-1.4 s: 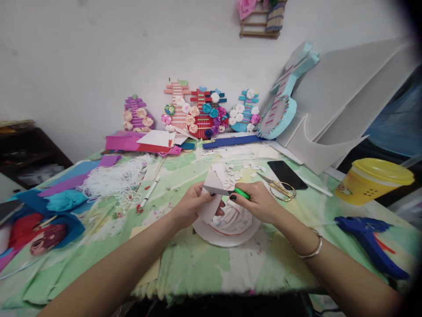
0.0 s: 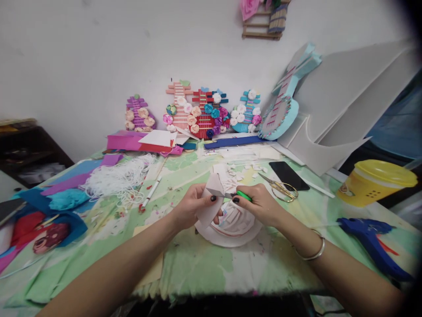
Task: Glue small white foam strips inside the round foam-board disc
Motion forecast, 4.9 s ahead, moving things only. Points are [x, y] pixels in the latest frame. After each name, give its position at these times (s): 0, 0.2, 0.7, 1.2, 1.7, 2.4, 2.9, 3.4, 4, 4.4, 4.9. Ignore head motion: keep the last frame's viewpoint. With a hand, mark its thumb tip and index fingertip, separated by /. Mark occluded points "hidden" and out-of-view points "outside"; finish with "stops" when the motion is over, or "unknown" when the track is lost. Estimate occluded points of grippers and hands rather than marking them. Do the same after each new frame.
green-handled knife: [235, 195] [235, 197] [235, 194] [233, 197] [240, 178] [231, 197] [232, 198] [230, 199] [233, 195] [236, 192] [233, 195]
small white foam-board piece: [212, 199] [214, 201] [214, 205] [216, 211] [210, 198] [210, 187] [214, 185] [212, 187] [213, 187] [214, 186] [220, 190]
left hand: [217, 198]/[220, 198] [220, 200]/[223, 200] [219, 204]/[223, 210] [224, 212]/[229, 212] [216, 187]/[219, 187] [209, 172]/[209, 183] [212, 167]/[214, 183] [213, 170]/[213, 185] [212, 173]/[213, 191] [216, 173]/[213, 190] [222, 178]/[222, 192]
right hand: [232, 199]/[246, 205] [231, 200]/[244, 207] [233, 197]/[246, 205] [231, 200]/[240, 208] [242, 178]/[251, 191] [227, 201]/[240, 205] [226, 204]/[242, 204] [224, 204]/[239, 205] [228, 201]/[244, 205] [231, 195]/[246, 202] [227, 199]/[242, 204]

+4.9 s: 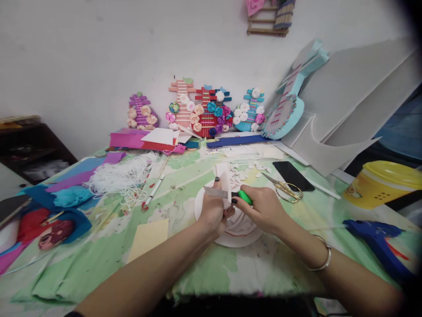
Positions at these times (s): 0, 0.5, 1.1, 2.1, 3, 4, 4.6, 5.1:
green-handled knife: [237, 195] [239, 191] [241, 188] [262, 172] [252, 181] [235, 199] stops
small white foam-board piece: [224, 189] [224, 188] [228, 190] [228, 179] [233, 200] [216, 188] [217, 187] [221, 189]
left hand: [226, 177]/[226, 191] [229, 178]/[225, 190] [232, 190]/[229, 195] [232, 181]/[228, 175] [241, 197]/[247, 201] [214, 173]/[217, 189] [214, 173]/[218, 190] [221, 172]/[222, 189]
right hand: [232, 198]/[247, 204] [238, 196]/[249, 201] [238, 193]/[250, 199] [253, 174]/[257, 184] [247, 188]/[246, 189] [228, 204]/[244, 205] [232, 199]/[250, 203] [231, 200]/[247, 204]

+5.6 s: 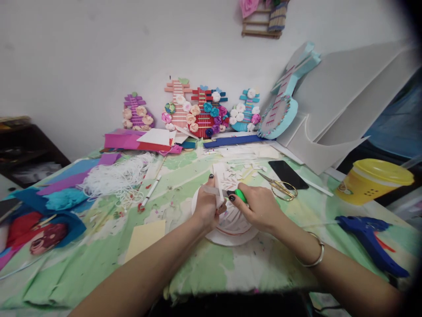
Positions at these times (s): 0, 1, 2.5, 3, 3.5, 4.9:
green-handled knife: [233, 194] [240, 187] [256, 168] [260, 171] [255, 169] [232, 197]
left hand: [218, 172]/[220, 189] [225, 181]/[222, 193] [212, 173]/[245, 191] [204, 170]/[249, 193] [220, 173]/[236, 179] [214, 170]/[224, 179]
right hand: [231, 196]/[241, 200] [237, 190]/[246, 195] [257, 171]/[251, 161] [255, 169]/[257, 178] [254, 170]/[257, 182] [225, 202]/[239, 203]

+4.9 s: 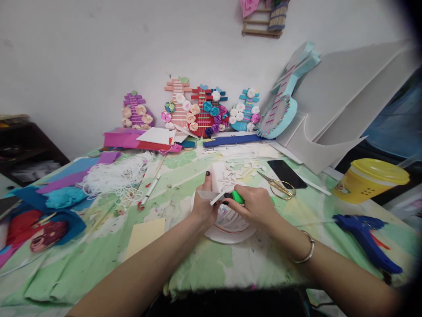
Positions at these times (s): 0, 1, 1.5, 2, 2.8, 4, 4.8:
green-handled knife: [231, 195] [232, 195] [232, 194] [235, 191] [237, 189] [248, 176] [230, 196]
small white foam-board piece: [214, 185] [217, 183] [218, 183] [216, 183] [222, 188] [222, 180] [212, 181]
left hand: [214, 169]/[223, 178] [217, 171]/[219, 188] [219, 173]/[220, 191] [218, 171]/[221, 188] [226, 179]/[226, 193] [216, 172]/[216, 184] [214, 170]/[212, 186]
right hand: [224, 201]/[238, 202] [227, 198]/[239, 203] [228, 197]/[240, 202] [230, 194]/[242, 200] [232, 191]/[243, 197] [245, 176]/[252, 187] [224, 199]/[238, 202]

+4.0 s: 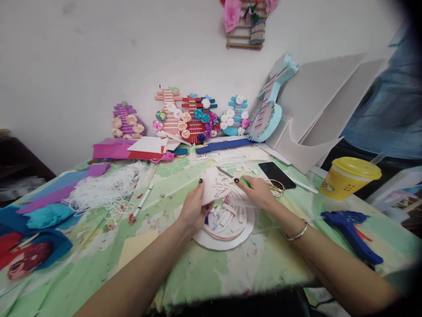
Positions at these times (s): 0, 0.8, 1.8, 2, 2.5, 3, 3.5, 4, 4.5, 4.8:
green-handled knife: [239, 180] [222, 201] [224, 198] [227, 195] [228, 194] [228, 192] [230, 190] [231, 189] [238, 179] [246, 178]
small white foam-board piece: [214, 186] [203, 188] [208, 190] [207, 191] [211, 194] [214, 198] [218, 199] [220, 201] [210, 189] [208, 183]
left hand: [207, 179]/[208, 190] [205, 176]/[204, 192] [210, 180]/[210, 196] [211, 181]/[210, 196] [211, 184]/[212, 200] [218, 191]/[217, 203] [219, 190]/[220, 203] [220, 192]/[222, 207] [211, 183]/[212, 191] [215, 185]/[211, 179]
right hand: [236, 180]/[244, 191] [215, 205]/[230, 207] [218, 201]/[231, 205] [221, 198]/[233, 203] [226, 194]/[233, 200] [225, 192]/[232, 199] [227, 189]/[234, 198] [229, 189]/[235, 197] [238, 176]/[242, 190] [244, 175]/[241, 176]

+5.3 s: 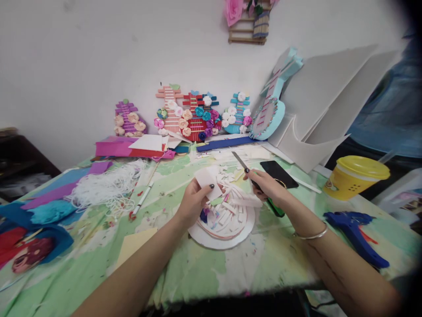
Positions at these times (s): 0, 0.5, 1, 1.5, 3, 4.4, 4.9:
green-handled knife: [254, 178] [239, 181] [228, 194] [228, 193] [227, 192] [248, 174] [247, 176]
small white foam-board piece: [208, 183] [208, 186] [212, 188] [211, 187] [213, 190] [182, 177] [192, 187]
left hand: [215, 185]/[213, 178] [214, 197]/[215, 192] [218, 189]/[213, 197] [217, 188]/[211, 197] [216, 193]/[219, 201] [194, 178]/[194, 179] [189, 170]/[200, 185]
right hand: [247, 171]/[241, 177] [234, 181]/[246, 193] [223, 195]/[239, 202] [222, 195]/[238, 202] [221, 196]/[235, 201] [244, 176]/[252, 185] [245, 180]/[251, 186]

